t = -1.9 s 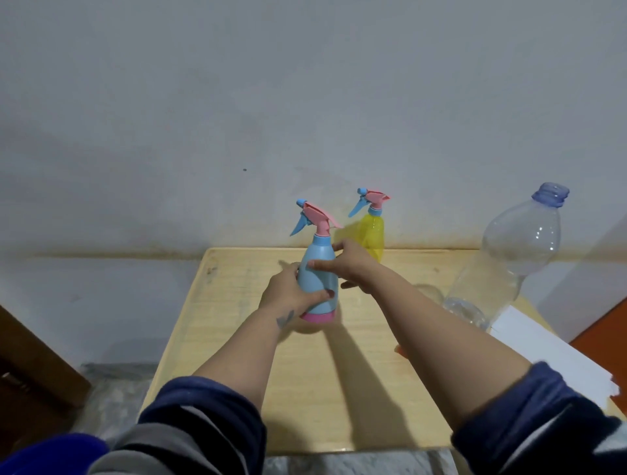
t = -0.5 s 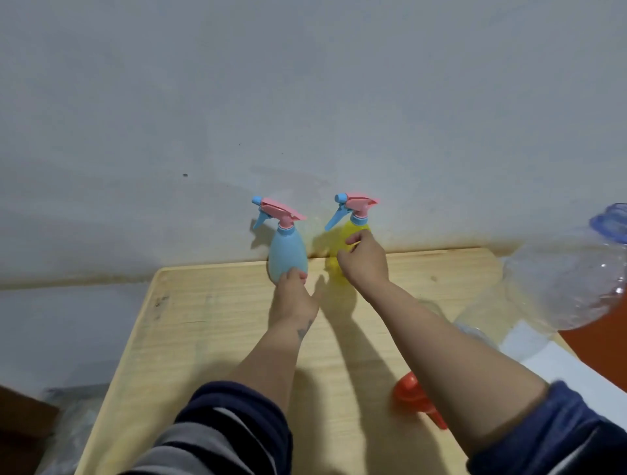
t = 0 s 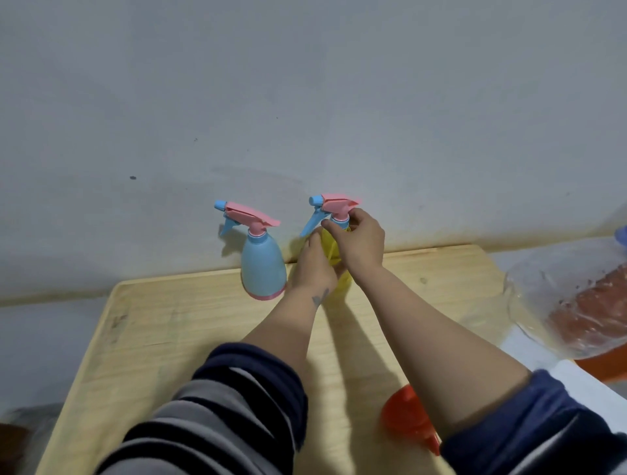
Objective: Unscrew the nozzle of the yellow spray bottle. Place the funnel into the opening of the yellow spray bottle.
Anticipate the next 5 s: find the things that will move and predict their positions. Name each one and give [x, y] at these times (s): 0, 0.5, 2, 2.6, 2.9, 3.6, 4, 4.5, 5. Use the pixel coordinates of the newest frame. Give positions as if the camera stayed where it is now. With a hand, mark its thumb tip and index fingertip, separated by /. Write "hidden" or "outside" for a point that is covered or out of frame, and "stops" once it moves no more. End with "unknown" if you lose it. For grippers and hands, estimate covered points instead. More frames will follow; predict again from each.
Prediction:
yellow spray bottle body: [335, 253] [324, 304] [311, 468] [285, 462] [289, 459] outside [288, 466] stops
pink and blue spray nozzle with tube: [336, 208] [314, 221] [302, 325] [354, 142] [334, 269] [331, 339] stops
red funnel: [409, 417] [409, 417] [409, 417] [409, 417] [409, 417] [409, 417] [409, 417] [414, 427] [315, 390]
left hand: [341, 259]/[319, 225] [340, 285]/[315, 262] outside/[304, 412] outside/[279, 427] outside/[282, 430] outside/[280, 454] outside/[279, 438] outside/[275, 430] outside/[277, 432]
right hand: [325, 220]/[334, 220] [301, 242]/[328, 242] [273, 393]/[305, 356] [378, 187]/[351, 206] [341, 303]/[335, 326] [341, 364]/[349, 374] [362, 368]/[370, 346] [390, 440]/[432, 410] [306, 451]/[367, 345]

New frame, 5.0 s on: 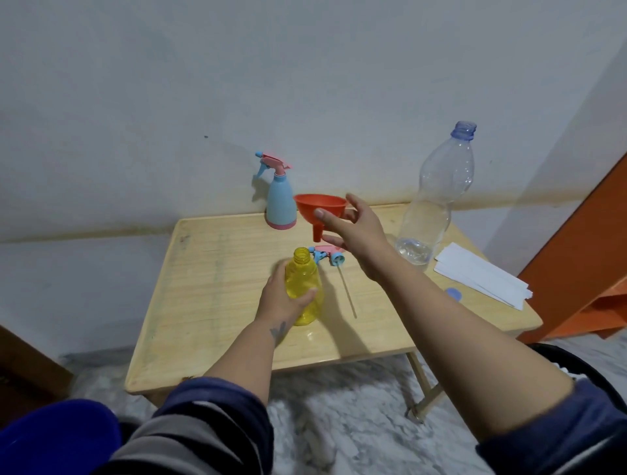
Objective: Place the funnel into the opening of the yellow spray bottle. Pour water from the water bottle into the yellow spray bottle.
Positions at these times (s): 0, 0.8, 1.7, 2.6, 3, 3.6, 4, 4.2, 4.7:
yellow spray bottle body: [303, 288] [303, 290] [322, 288] stops
red funnel: [319, 211] [299, 240] [325, 238] stops
large clear plastic water bottle: [437, 196] [437, 196] [436, 202] [416, 228] [456, 250] [465, 249] [468, 246] stops
left hand: [318, 286]/[298, 260] [317, 286]/[297, 261] [336, 286]/[312, 262] [337, 287]/[312, 264] [338, 287]/[313, 265] [336, 286]/[309, 264] stops
right hand: [316, 215]/[345, 197] [298, 267]/[317, 220] [405, 222]/[454, 197] [406, 245]/[420, 179] [438, 258]/[419, 193] [453, 254]/[422, 201] [458, 248]/[422, 199] stops

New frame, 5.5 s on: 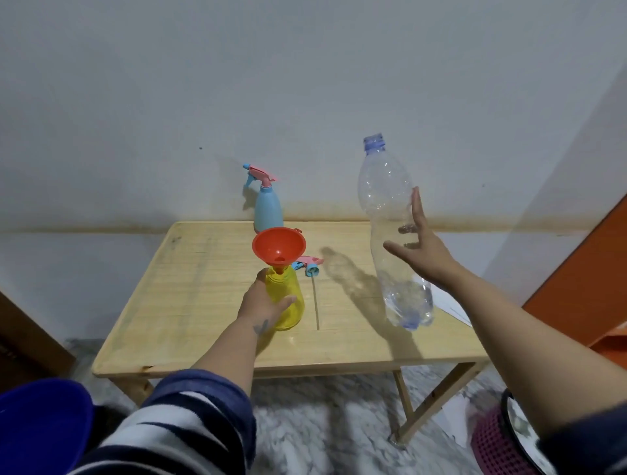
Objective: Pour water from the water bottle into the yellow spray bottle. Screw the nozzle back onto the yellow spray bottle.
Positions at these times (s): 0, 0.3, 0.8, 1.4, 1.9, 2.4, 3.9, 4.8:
yellow spray bottle body: [284, 297] [283, 296] [283, 296] [282, 297] [282, 297] [267, 290] [260, 287] [262, 288]
pink and blue spray nozzle with tube: [309, 263] [309, 263] [309, 263] [309, 263] [309, 263] [309, 263] [301, 240] [267, 148]
red funnel: [279, 247] [279, 247] [279, 247] [279, 247] [275, 247] [299, 227] [296, 289] [296, 289]
large clear plastic water bottle: [394, 233] [397, 220] stops
left hand: [296, 294]/[274, 271] [295, 293]/[274, 271] [295, 294]/[275, 272] [295, 296]/[272, 272] [290, 297]/[270, 267] [279, 293]/[257, 265] [271, 292]/[253, 262] [272, 292]/[252, 262]
right hand: [384, 243]/[417, 184] [384, 231]/[427, 187] [382, 233]/[419, 204] [362, 272]/[405, 243] [257, 266]/[298, 234] [286, 237]/[321, 214] [302, 251]/[306, 253] [263, 167]/[258, 173]

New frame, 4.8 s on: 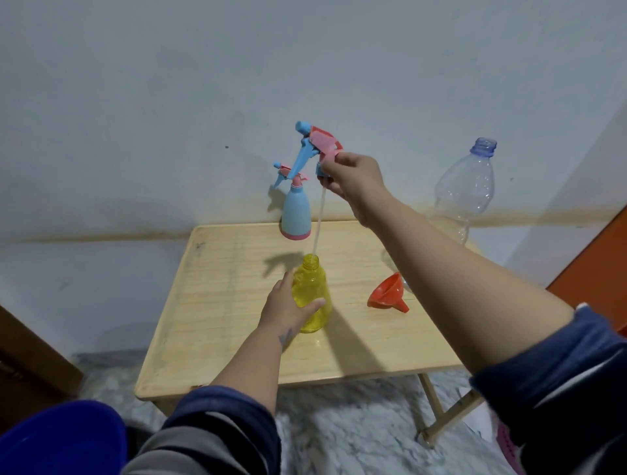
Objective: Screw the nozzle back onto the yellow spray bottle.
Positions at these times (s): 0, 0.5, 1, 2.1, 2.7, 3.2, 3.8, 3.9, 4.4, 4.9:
yellow spray bottle body: [311, 295] [313, 283] [324, 272] [321, 275] [323, 278] [332, 283] [335, 284] [339, 288] [404, 342] [403, 332]
pink and blue spray nozzle with tube: [322, 145] [315, 206] [310, 193] [338, 207] [335, 208] [339, 206] [342, 210] [345, 212] [377, 262] [383, 253]
left hand: [324, 298]/[295, 267] [329, 272]/[311, 251] [340, 256]/[320, 237] [344, 266]/[310, 242] [346, 266]/[306, 244] [352, 281]/[320, 254] [353, 279]/[314, 262] [361, 288]/[318, 267] [292, 309]/[276, 294] [294, 292]/[282, 278]
right hand: [323, 165]/[318, 172] [312, 224]/[312, 220] [308, 214]/[314, 211] [308, 227]/[330, 221] [315, 226]/[318, 230] [305, 222]/[327, 222] [317, 224]/[348, 215] [324, 219]/[354, 213] [359, 251]/[365, 274] [368, 244]/[373, 270]

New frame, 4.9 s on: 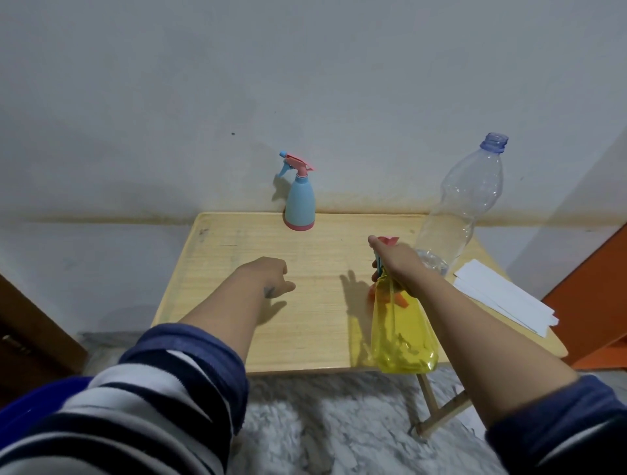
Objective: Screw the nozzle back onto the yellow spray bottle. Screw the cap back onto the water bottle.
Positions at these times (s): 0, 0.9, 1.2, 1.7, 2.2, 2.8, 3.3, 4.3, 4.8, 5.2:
yellow spray bottle body: [401, 326] [391, 380] [388, 370] [356, 262] [353, 217] [351, 203] stops
pink and blue spray nozzle with tube: [385, 247] [343, 292] [346, 284] [361, 183] [366, 154] [356, 157] stops
large clear plastic water bottle: [461, 208] [461, 208] [461, 208] [461, 208] [461, 208] [461, 208] [461, 208] [453, 217] [447, 219] [448, 221]
blue bottle cap: [472, 314] [472, 314] [472, 314] hidden hidden hidden hidden hidden [481, 262] [562, 114]
left hand: [294, 282]/[283, 267] [283, 291]/[273, 277] [289, 290]/[279, 276] [362, 275]/[339, 253] [364, 228]/[341, 211] [356, 223]/[343, 203] [346, 228]/[338, 215] [496, 195]/[445, 158] [494, 199]/[452, 164] [490, 199]/[451, 163]
right hand: [370, 237]/[374, 264] [326, 285]/[333, 300] [330, 272]/[336, 292] [348, 168]/[347, 194] [338, 198]/[357, 195] [345, 196]/[361, 183] [350, 204]/[367, 187] [463, 299]/[456, 287] [481, 258]/[470, 252] [543, 113]/[540, 106]

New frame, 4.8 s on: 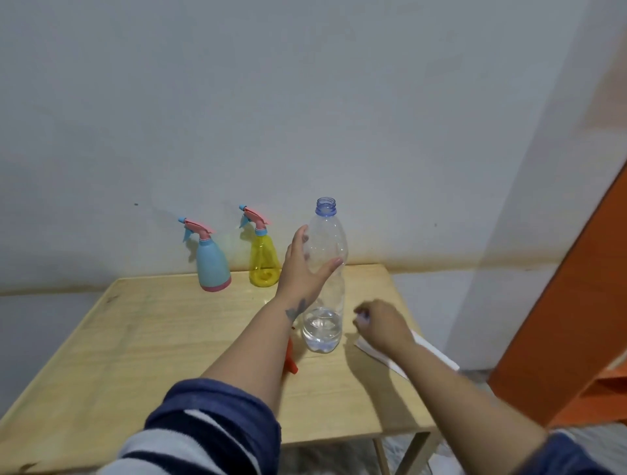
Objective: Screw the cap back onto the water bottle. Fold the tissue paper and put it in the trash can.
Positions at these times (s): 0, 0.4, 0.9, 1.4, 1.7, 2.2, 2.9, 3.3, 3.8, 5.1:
red funnel: [290, 358] [290, 358] [290, 358] [290, 358] [290, 358] [290, 358] [290, 358] [287, 363] [309, 285] [325, 269]
large clear plastic water bottle: [323, 276] [324, 278] [324, 279] [322, 278] [323, 278] [325, 278] [327, 274] [327, 271] [359, 232] [362, 214]
blue bottle cap: [362, 319] [360, 181] [327, 204] [323, 204] [327, 204] [329, 206] [329, 207] [330, 205] [365, 166] [368, 165]
left hand: [341, 258]/[306, 225] [338, 258]/[305, 225] [335, 259]/[303, 226] [334, 259]/[301, 226] [336, 259]/[303, 226] [341, 258]/[303, 226] [309, 357]/[300, 303] [291, 358]/[294, 341] [321, 289]/[303, 270] [344, 289]/[320, 268]
right hand: [359, 315]/[355, 308] [349, 180]/[350, 173] [324, 202]/[319, 190] [316, 202]/[318, 199] [316, 209]/[326, 203] [313, 205]/[328, 202] [307, 293]/[350, 246] [313, 303]/[339, 262] [345, 255]/[369, 222] [367, 280]/[384, 256]

